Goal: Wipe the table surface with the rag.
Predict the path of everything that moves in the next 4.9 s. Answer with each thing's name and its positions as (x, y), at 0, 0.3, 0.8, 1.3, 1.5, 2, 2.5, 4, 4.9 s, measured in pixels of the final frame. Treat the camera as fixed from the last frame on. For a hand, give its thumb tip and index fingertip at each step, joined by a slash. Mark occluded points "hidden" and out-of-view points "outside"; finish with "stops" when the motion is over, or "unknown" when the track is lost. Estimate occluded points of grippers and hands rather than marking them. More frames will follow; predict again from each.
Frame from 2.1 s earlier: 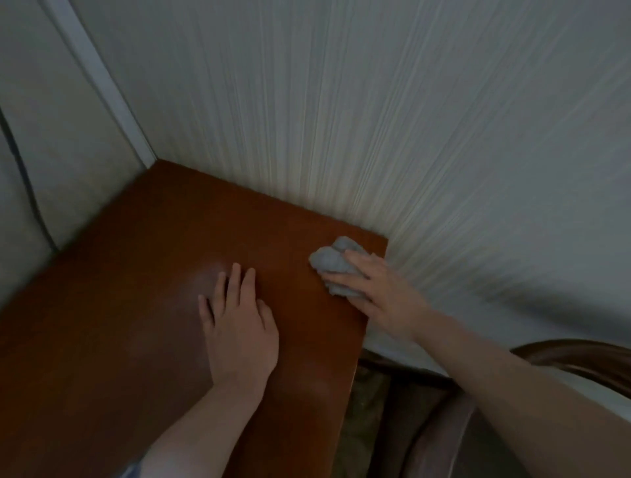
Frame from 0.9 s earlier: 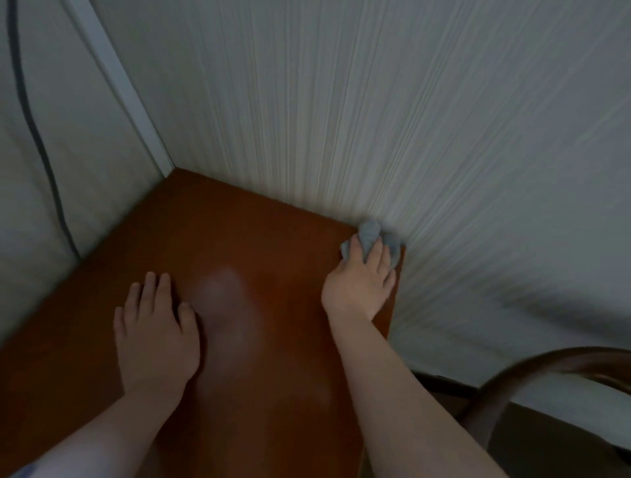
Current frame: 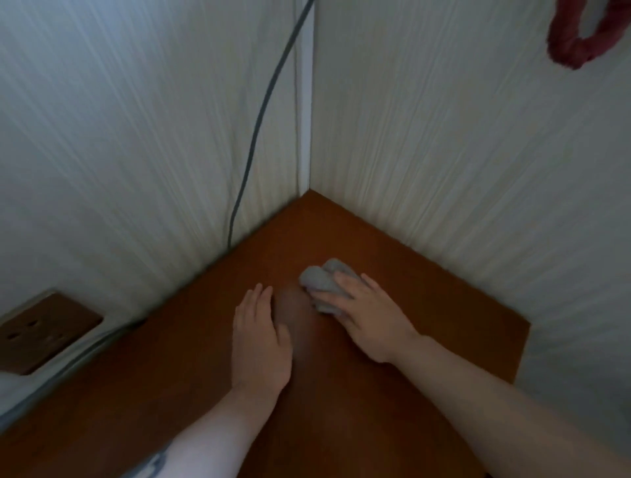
gray rag: (328, 284) (272, 259) (261, 237) (294, 220) (249, 263) (258, 254) (404, 278) (421, 470) outside
left hand: (275, 316)/(268, 283) (233, 321)/(208, 297) (229, 327)/(208, 308) (228, 327)/(209, 310) (230, 328)/(210, 310) (229, 327)/(209, 310) (228, 327)/(213, 298) outside/(303, 453) outside
right hand: (337, 303)/(315, 282) (260, 281)/(251, 257) (248, 261)/(243, 242) (287, 237)/(281, 214) (255, 288)/(236, 279) (261, 279)/(248, 262) (389, 300)/(395, 272) outside/(394, 470) outside

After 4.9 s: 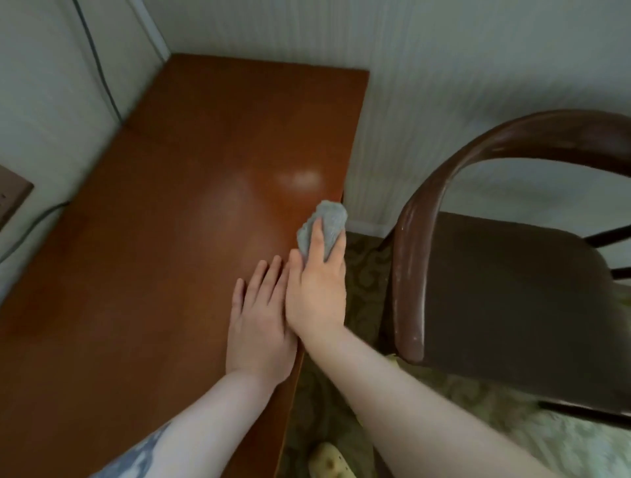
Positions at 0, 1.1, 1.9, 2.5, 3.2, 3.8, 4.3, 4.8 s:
gray rag: (322, 231) (284, 376) (281, 387) (262, 454) outside outside outside outside
left hand: (298, 302)/(289, 264) (225, 435)/(230, 384) outside outside outside outside outside outside
right hand: (298, 246)/(322, 213) (257, 407)/(271, 358) (263, 415)/(282, 364) (237, 477)/(261, 422) outside outside outside outside

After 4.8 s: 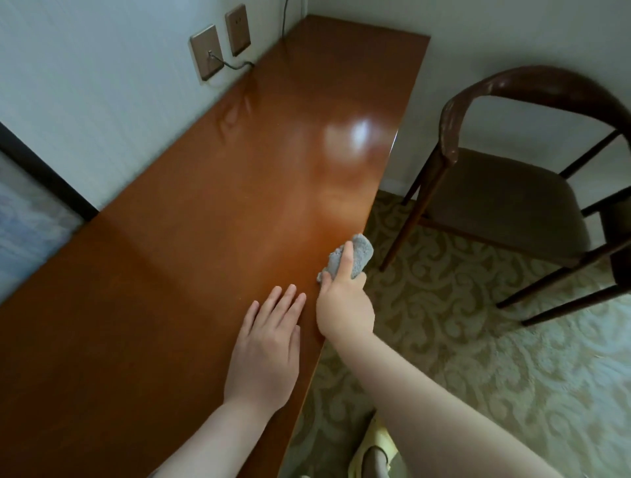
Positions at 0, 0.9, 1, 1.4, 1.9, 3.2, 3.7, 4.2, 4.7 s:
gray rag: (348, 258) (345, 263) (344, 267) (340, 281) (316, 338) outside outside outside outside
left hand: (297, 321)/(303, 293) (297, 323)/(302, 297) (296, 323)/(302, 297) (259, 399)/(274, 364) (230, 441)/(246, 399) outside outside outside outside
right hand: (328, 278)/(347, 243) (328, 267)/(373, 251) (327, 277)/(369, 259) (326, 291)/(366, 271) (298, 348)/(345, 325) outside outside outside outside

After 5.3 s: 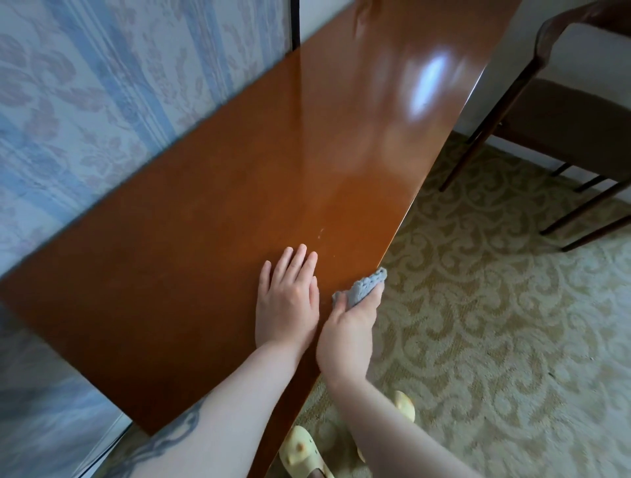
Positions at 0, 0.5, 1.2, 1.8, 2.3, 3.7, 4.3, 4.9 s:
gray rag: (362, 288) (356, 300) (320, 359) (296, 249) (235, 271) (117, 430) (124, 430) (140, 428)
left hand: (310, 276)/(311, 255) (263, 326)/(271, 297) (246, 391)/(249, 353) (241, 367)/(225, 337) (238, 374)/(212, 350) (273, 395)/(250, 357) (274, 383)/(240, 352) (256, 380)/(220, 349)
right hand: (344, 291)/(381, 278) (340, 305)/(376, 293) (301, 402)/(314, 349) (283, 269)/(277, 237) (245, 295)/(214, 278) (143, 427)/(132, 438) (141, 460)/(158, 438) (145, 440)/(153, 438)

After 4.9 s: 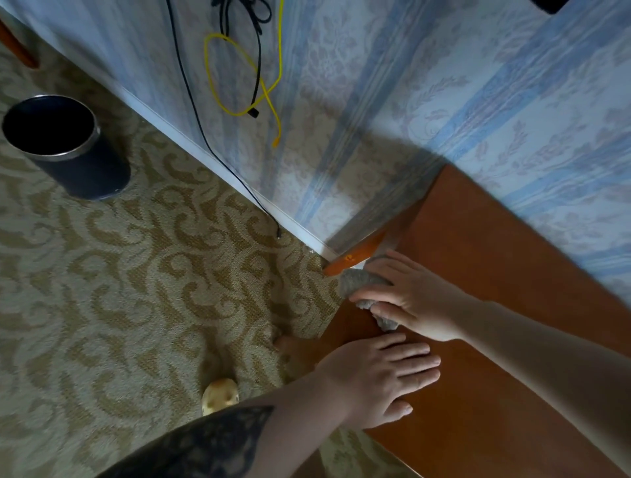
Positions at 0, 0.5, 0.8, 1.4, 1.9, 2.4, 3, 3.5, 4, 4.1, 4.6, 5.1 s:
gray rag: (371, 290) (369, 279) (408, 206) (446, 183) (478, 343) (500, 448) outside outside outside outside outside outside
left hand: (411, 397)/(437, 359) (418, 393)/(435, 355) (421, 395)/(437, 356) (428, 374)/(443, 337) (422, 361)/(428, 328) (429, 366)/(412, 335) (553, 434)/(538, 384) unknown
right hand: (369, 300)/(354, 295) (372, 298)/(362, 294) (406, 218)/(401, 223) (438, 189)/(434, 177) (468, 358)/(467, 324) (473, 476)/(476, 435) outside unknown

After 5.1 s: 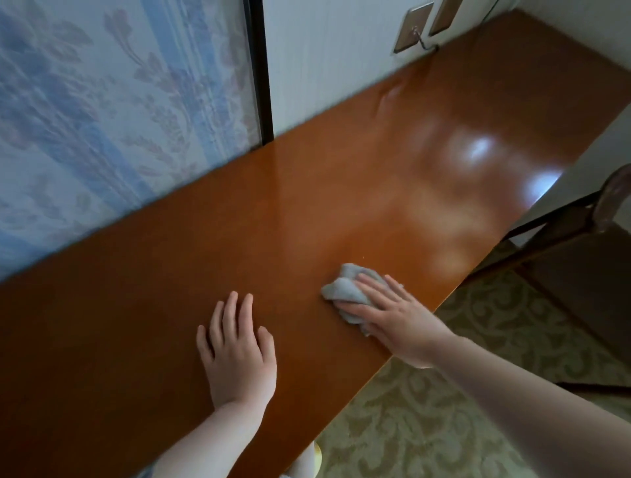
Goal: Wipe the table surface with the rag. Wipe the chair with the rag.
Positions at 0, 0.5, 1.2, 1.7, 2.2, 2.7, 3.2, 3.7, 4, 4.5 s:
gray rag: (357, 293) (356, 268) (464, 199) (497, 180) (526, 170) (595, 113) (630, 89) (627, 93) outside outside
left hand: (259, 328)/(246, 303) (291, 273)/(284, 246) (438, 199)/(418, 183) (432, 198)/(407, 183) (431, 199)/(408, 181) outside outside/(620, 74) outside/(629, 70) (627, 55)/(626, 67) (611, 143)/(614, 139)
right hand: (362, 322)/(339, 298) (364, 290)/(347, 255) (466, 212)/(463, 179) (498, 196)/(490, 171) (533, 162)/(529, 145) (613, 101)/(581, 99) outside/(611, 96) outside outside outside

